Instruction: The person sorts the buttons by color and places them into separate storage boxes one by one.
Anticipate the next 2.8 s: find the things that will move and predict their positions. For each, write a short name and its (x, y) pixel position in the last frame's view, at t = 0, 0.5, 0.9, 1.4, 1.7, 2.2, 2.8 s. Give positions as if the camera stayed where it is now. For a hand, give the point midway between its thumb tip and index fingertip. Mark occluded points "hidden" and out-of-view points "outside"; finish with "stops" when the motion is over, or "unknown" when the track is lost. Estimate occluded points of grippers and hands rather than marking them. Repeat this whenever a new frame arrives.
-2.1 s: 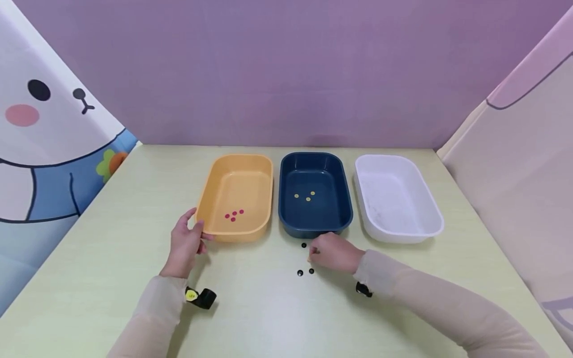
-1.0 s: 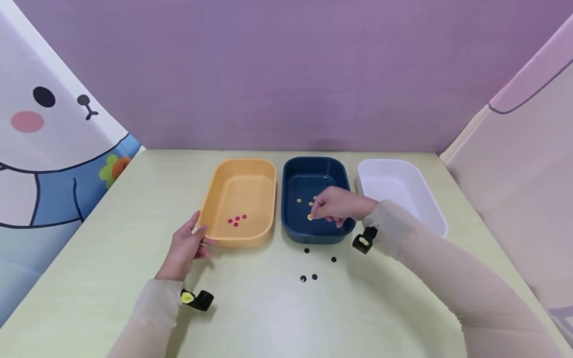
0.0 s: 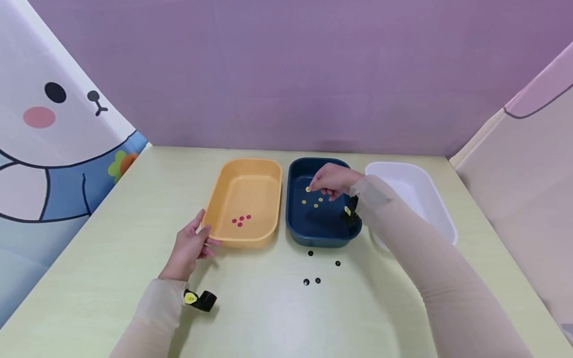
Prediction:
yellow button: (308, 189) (308, 192) (307, 198) (306, 208) (306, 212) stops
right hand: (308, 191) (308, 193) (307, 199) (307, 209) (307, 213) (307, 215) (310, 204)

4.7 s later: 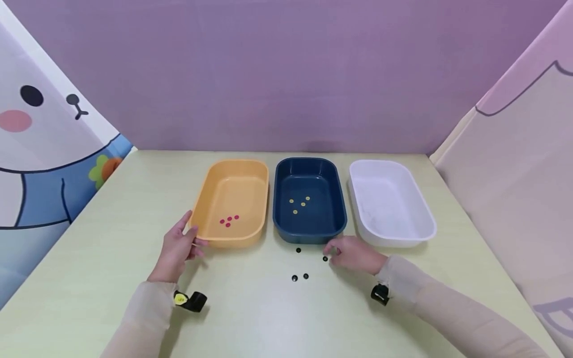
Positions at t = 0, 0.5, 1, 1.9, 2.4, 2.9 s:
black button: (325, 259) (325, 260) (324, 262) (339, 264) (379, 255) (391, 204)
right hand: (325, 262) (324, 264) (323, 265) (340, 267) (380, 258) (391, 208)

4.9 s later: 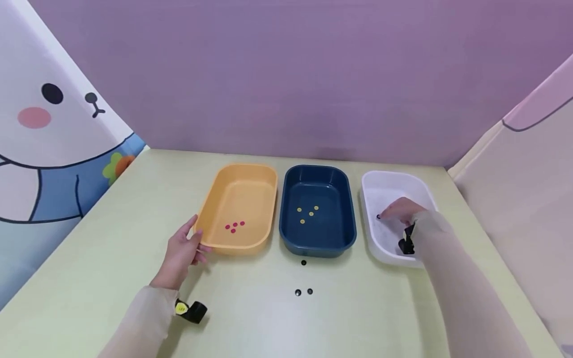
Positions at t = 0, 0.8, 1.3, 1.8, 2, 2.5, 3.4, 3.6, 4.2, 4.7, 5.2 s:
right hand: (383, 220) (359, 205) (330, 271) (309, 280) (308, 281) (309, 291) (308, 294) (309, 294) (310, 294) (310, 293) (311, 289)

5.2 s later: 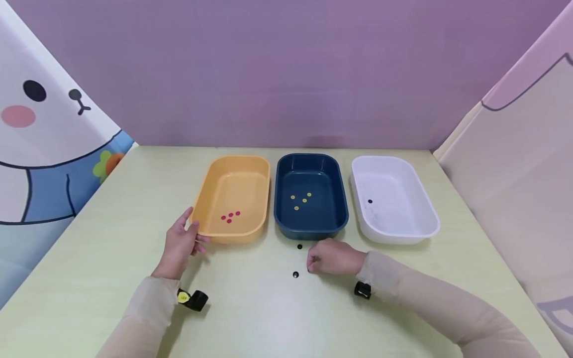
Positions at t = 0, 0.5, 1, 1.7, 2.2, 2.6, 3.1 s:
black button: (315, 267) (323, 263) (353, 258) (397, 257) (397, 239) (396, 207) (388, 184)
right hand: (309, 272) (323, 264) (353, 259) (398, 258) (399, 241) (397, 209) (389, 185)

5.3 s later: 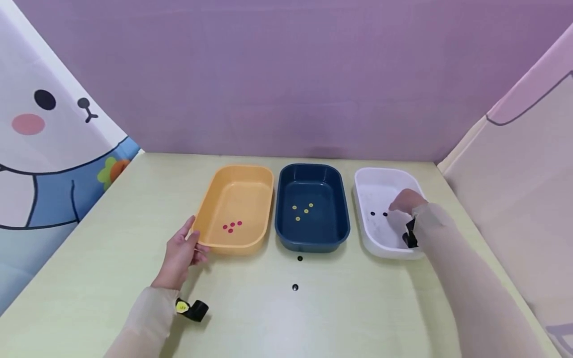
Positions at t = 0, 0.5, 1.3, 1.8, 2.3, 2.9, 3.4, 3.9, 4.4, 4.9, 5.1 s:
black button: (300, 259) (300, 259) (300, 259) (300, 259) (300, 263) (302, 274) (309, 281) (344, 276) (368, 278) (387, 244) (393, 222)
right hand: (389, 210) (368, 207) (308, 249) (306, 267) (306, 271) (300, 279) (311, 282) (342, 279) (369, 280) (388, 247) (394, 229)

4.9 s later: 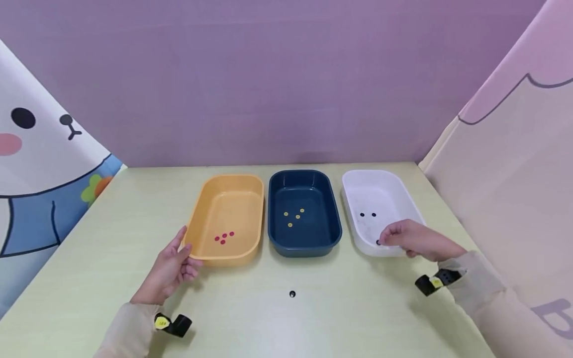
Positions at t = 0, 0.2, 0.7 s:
black button: (379, 243) (383, 221) hidden
right hand: (380, 245) (385, 227) unknown

